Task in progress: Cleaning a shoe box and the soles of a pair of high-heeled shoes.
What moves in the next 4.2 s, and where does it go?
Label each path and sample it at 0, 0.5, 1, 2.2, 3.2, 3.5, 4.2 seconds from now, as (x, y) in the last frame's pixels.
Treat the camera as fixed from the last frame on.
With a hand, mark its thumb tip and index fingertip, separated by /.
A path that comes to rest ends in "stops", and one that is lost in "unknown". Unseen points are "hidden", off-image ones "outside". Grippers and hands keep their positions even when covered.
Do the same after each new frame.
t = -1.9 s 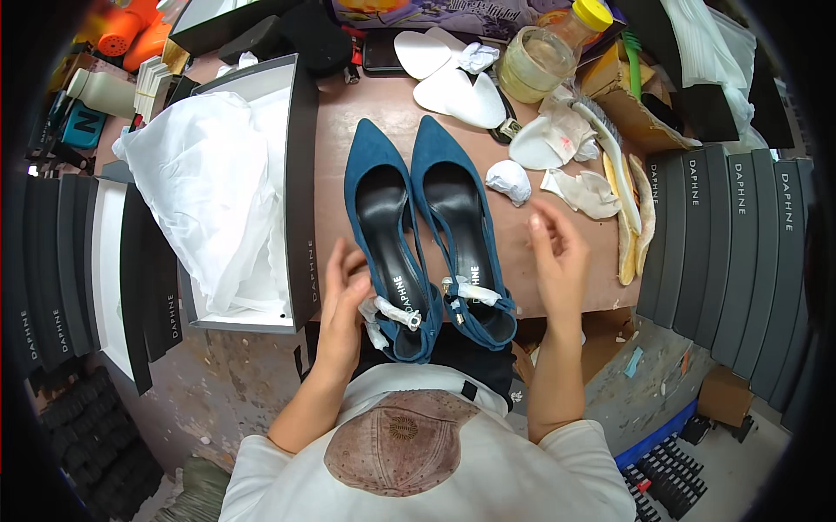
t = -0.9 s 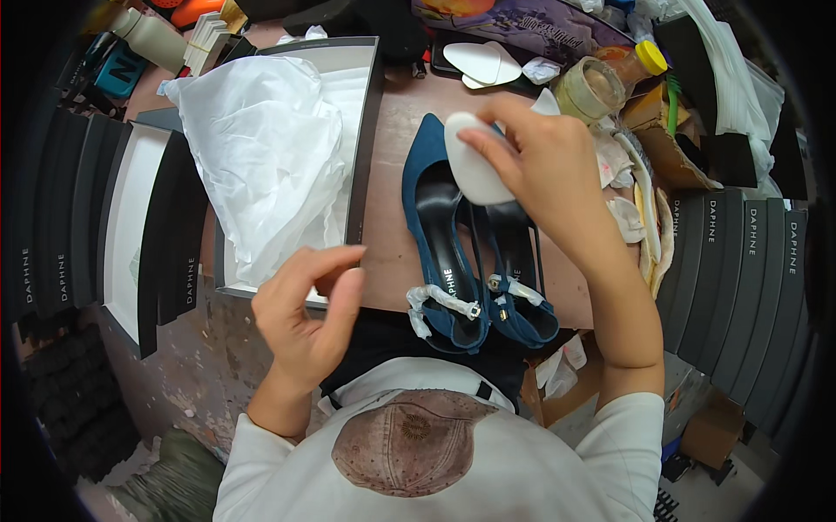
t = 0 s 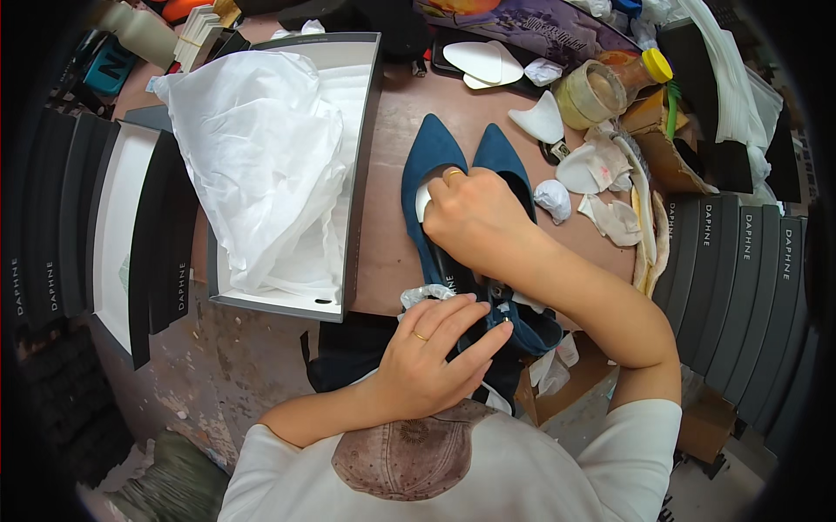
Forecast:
teal high-heeled shoe: (432, 235) (444, 217) stops
teal high-heeled shoe: (502, 163) (502, 163) (501, 196) (505, 237) (505, 224) stops
white toe insert card: (425, 200) (439, 191) stops
white toe insert card: (472, 59) (461, 58) (505, 212) (497, 185) hidden hidden hidden
white toe insert card: (504, 68) (472, 82) (484, 81) stops
translucent foam toe pad: (538, 119) (538, 119) (538, 119) (504, 209) (499, 189) stops
translucent foam toe pad: (583, 170) (583, 170) (583, 170) (583, 170) (575, 167) (572, 167) (568, 151)
left hand: (480, 363)/(506, 328) (484, 370)/(502, 326) (513, 362)/(543, 334) (504, 354)/(543, 333) (514, 357)/(548, 337) (514, 353)/(542, 332) (507, 353)/(538, 329)
right hand: (444, 217)/(448, 210) (479, 70)/(482, 57) (508, 244)/(511, 235) (521, 205)/(526, 191) (501, 159)/(503, 168) (581, 165)/(578, 170) (564, 154)/(582, 139)

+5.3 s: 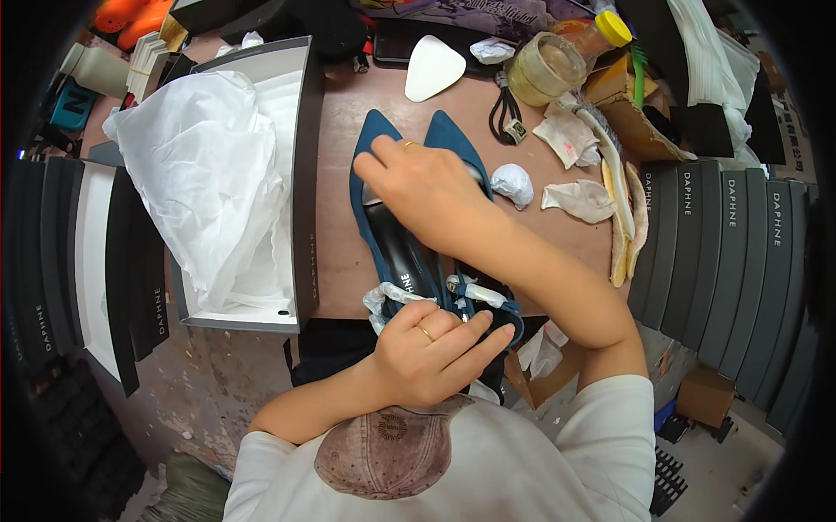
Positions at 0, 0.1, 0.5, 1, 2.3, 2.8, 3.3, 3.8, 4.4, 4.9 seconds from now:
teal high-heeled shoe: (389, 238) (385, 224) (388, 225) (392, 220) (379, 222) (382, 218) (378, 217) (388, 215) (420, 306) (420, 306)
teal high-heeled shoe: (455, 150) (455, 150) (458, 231) (461, 226) (419, 146) stops
crumpled white paper ball: (512, 185) (507, 189) (481, 206) (449, 183) hidden hidden hidden hidden hidden hidden
crumpled white paper ball: (492, 51) (492, 51) (492, 51) (492, 51) (400, 210) (387, 209) (375, 196) (391, 176) hidden hidden
white fabric shoe bag: (202, 176) (202, 176) (202, 176) (202, 176) (202, 176) (202, 176) (202, 176) (202, 176) (208, 153) (57, 150)
left hand: (469, 344)/(501, 326) (466, 344)/(498, 326) (465, 348)/(500, 328) (466, 350)/(502, 327) (452, 352)/(457, 309) (454, 352)/(459, 311) (454, 351)/(459, 311) (461, 347)/(461, 321) (187, 310)/(122, 290) (50, 227)/(51, 200)
right hand: (383, 188)/(387, 175) (447, 176)/(459, 155) (494, 216)/(495, 185) (458, 197)/(471, 183) (413, 228)/(407, 196) (397, 232)/(414, 215) (393, 213)/(391, 194) (410, 167)/(414, 154) (244, 153)/(206, 121) (133, 297)/(100, 113)

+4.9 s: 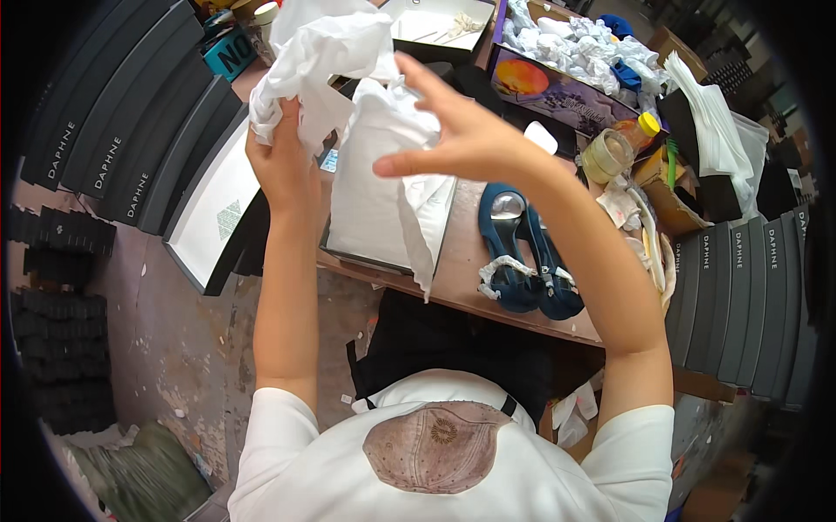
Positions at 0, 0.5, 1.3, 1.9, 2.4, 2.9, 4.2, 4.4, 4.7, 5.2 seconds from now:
white fabric shoe bag: (317, 63) (175, 42) (215, 121) stops
white fabric shoe bag: hidden (409, 187) (519, 127) (525, 207) (588, 235) (591, 248) (631, 237) stops
white ribbed foam sheet: (389, 176) (307, 153) (359, 165) (362, 172) (412, 170) (423, 176) (414, 170) (399, 168) (405, 125) (403, 173)
bunch of desiccant packets and tags: hidden hidden hidden hidden (412, 230) (412, 230) (397, 229) (393, 213) (390, 159) (395, 225)
left hand: (292, 99)/(290, 87) (168, 123)/(142, 109) (372, 187)/(367, 185) (379, 169)/(378, 170) (375, 151)/(371, 130) (481, 166)/(463, 137) (342, 125)/(321, 121) (329, 109)/(314, 108) outside/(308, 0) (324, 98)/(307, 107)
right hand: (376, 169)/(387, 68) (337, 142)/(335, 132) (548, 125)/(539, 120) (518, 122)/(515, 147) (561, 174)/(554, 186) (573, 185)/(566, 198) (521, 74)/(492, 48) (543, 81)/(503, 53) (545, 33)/(504, 6) (484, 141)/(466, 119)

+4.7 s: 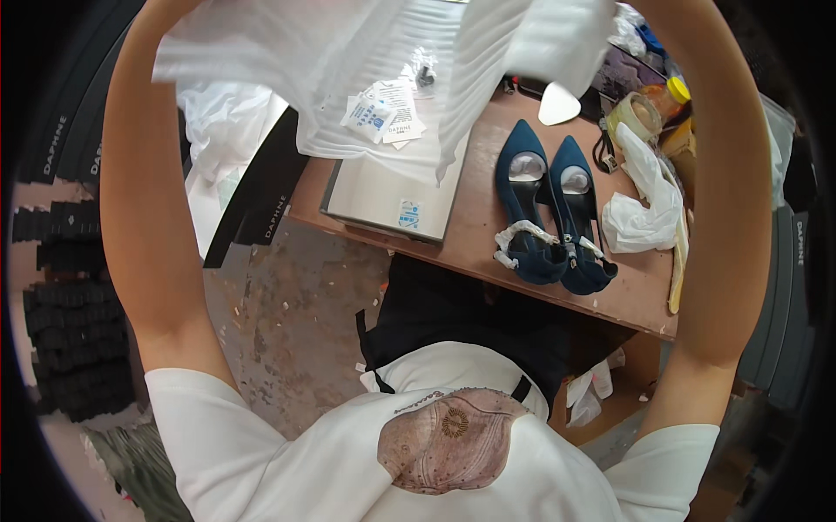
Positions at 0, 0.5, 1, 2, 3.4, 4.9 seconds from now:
teal high-heeled shoe: (526, 202) (526, 202) (526, 246) (642, 218) (571, 246) (601, 336)
white ribbed foam sheet: (392, 72) (400, 130) (452, 125) stops
bunch of desiccant packets and tags: (383, 114) (396, 187) (430, 175) hidden hidden hidden
white cleaning brush: hidden hidden (672, 198) (672, 198) (673, 188) (675, 386)
left hand: outside (313, 59)/(297, 70) (346, 319)/(337, 277) (624, 218)/(617, 160) (505, 189)/(606, 223) (636, 307)/(639, 326)
right hand: outside (489, 90)/(468, 68) (529, 279)/(538, 243) (701, 325)/(703, 308) (680, 221)/(684, 213) (638, 411)/(650, 401)

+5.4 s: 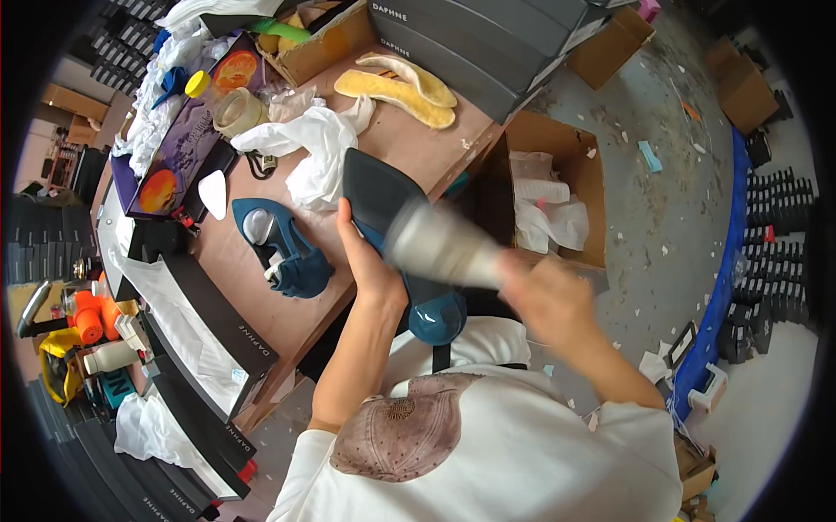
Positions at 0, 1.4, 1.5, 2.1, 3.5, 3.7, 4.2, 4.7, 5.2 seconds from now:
teal high-heeled shoe: (398, 235) (223, 428) (207, 420) (208, 349) stops
teal high-heeled shoe: (281, 248) (254, 266) (251, 262) (338, 196) (330, 256) (320, 262) (302, 284) (269, 305) (244, 334)
white cleaning brush: (447, 248) (275, 263) (277, 288) (444, 211) (353, 271) (356, 306) (343, 163) (345, 106) (359, 115)
left hand: (336, 198)/(392, 183) (184, 450)/(191, 406) (167, 437)/(175, 397) (267, 341)/(286, 272) (260, 269)/(320, 240) (265, 268)/(322, 247) (255, 311)/(326, 286) (230, 339)/(290, 267) (236, 386)/(264, 316)
right hand: (527, 257)/(525, 225) (297, 308)/(267, 269) (301, 308)/(272, 274) (454, 215)/(434, 229) (408, 291)/(384, 248) (424, 315)/(389, 278) (390, 192)/(381, 158) (353, 134)/(346, 115) (307, 273)/(302, 266)

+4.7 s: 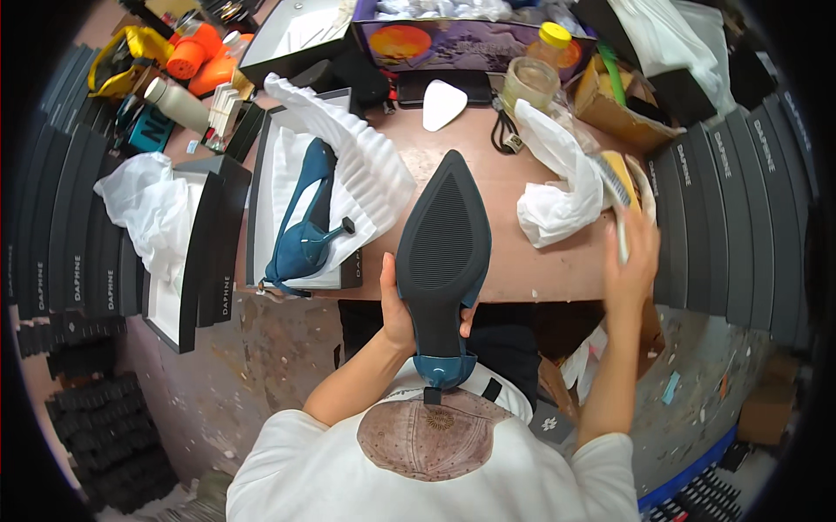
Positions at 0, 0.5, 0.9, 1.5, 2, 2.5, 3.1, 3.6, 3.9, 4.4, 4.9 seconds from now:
teal high-heeled shoe: (443, 268) (412, 274) (296, 290) (288, 286) (352, 276) (470, 312) (466, 295) (462, 300) (465, 288) (457, 247) (458, 248)
round black sponge: (367, 85) (367, 85) (367, 64) (378, 122) (400, 234) (527, 272) (467, 319) (432, 374) (440, 359) (495, 349) (502, 364)
left hand: (373, 250)/(479, 254) (329, 294)/(440, 276) (241, 298)/(321, 254) (235, 300)/(311, 255) (295, 290)/(391, 276) (424, 283)/(491, 313) (419, 277)/(477, 303) (417, 268)/(474, 293) (434, 241)/(488, 275) (401, 218)/(470, 225) (389, 246)/(478, 252)
right hand: (613, 229)/(621, 211) (497, 280)/(492, 266) (368, 77)/(366, 50) (381, 80)/(381, 75) (403, 271)/(323, 252) (543, 288)/(514, 267) (487, 326)/(471, 310) (446, 393)/(429, 378) (458, 370)/(435, 358) (490, 378)/(488, 350) (521, 382)/(506, 366)

